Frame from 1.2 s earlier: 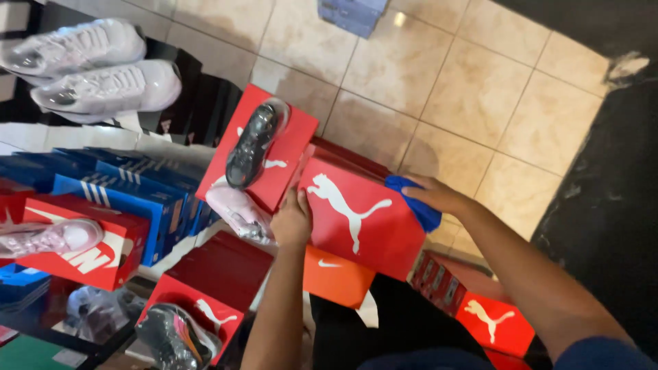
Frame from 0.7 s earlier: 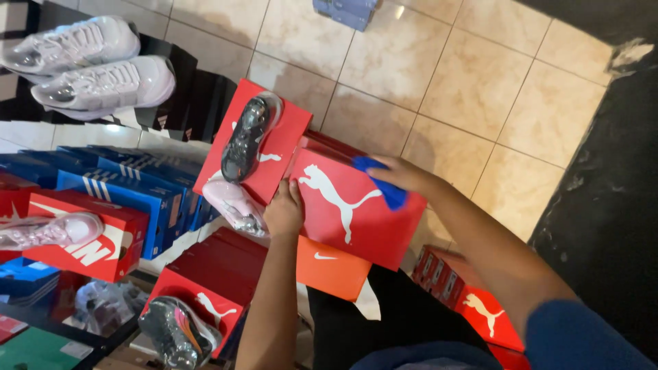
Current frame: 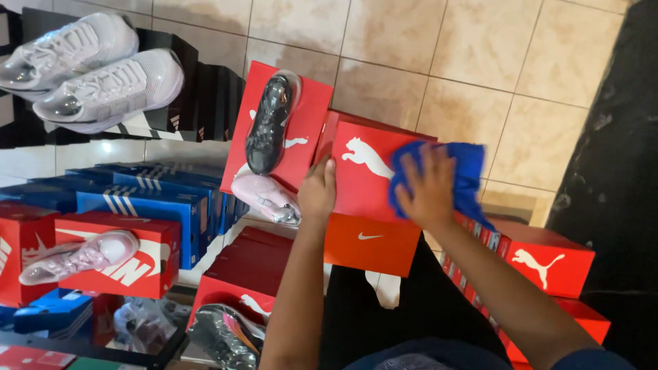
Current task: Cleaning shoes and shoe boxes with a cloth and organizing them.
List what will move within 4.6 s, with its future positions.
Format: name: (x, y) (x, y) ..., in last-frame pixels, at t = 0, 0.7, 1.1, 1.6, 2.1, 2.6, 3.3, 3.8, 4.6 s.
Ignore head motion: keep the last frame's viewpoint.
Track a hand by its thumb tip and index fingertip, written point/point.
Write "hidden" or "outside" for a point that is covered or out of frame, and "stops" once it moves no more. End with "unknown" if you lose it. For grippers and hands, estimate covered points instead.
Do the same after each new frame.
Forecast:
blue cleaning cloth: (444, 181) (436, 172) (463, 166) (452, 284) (408, 241) (377, 220) (322, 203) (333, 155) (392, 232)
red Puma shoe box: (380, 171) (387, 182) (387, 179) (395, 186) (407, 190) (397, 179) (400, 178) (400, 178) (405, 188)
left hand: (333, 163)/(332, 158) (339, 165)/(328, 156) (339, 164)/(328, 160) (342, 164)/(331, 155) (432, 274)/(401, 234) (380, 217)/(372, 214) (341, 202)/(329, 200) (346, 111)/(340, 114) (399, 240)/(392, 230)
right hand: (392, 187)/(398, 158) (384, 166)/(398, 137) (450, 166)/(485, 153) (448, 255)/(460, 241) (427, 237)/(402, 233) (415, 187)/(409, 138) (415, 185)/(413, 138) (413, 184)/(412, 137) (419, 190)/(411, 145)

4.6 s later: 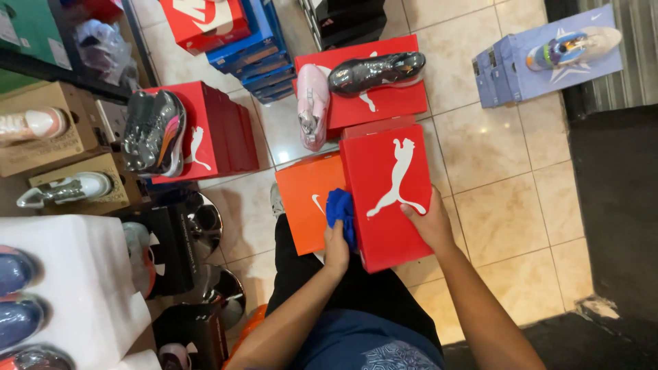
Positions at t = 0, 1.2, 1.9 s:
blue cleaning cloth: (341, 213) (478, 210) (476, 194)
red Puma shoe box: (391, 195) (419, 194) (404, 191)
left hand: (339, 221)/(341, 213) (478, 231)/(497, 230) (482, 217)/(492, 213)
right hand: (399, 204)/(425, 182) (429, 270)/(443, 255) (415, 273)/(428, 254)

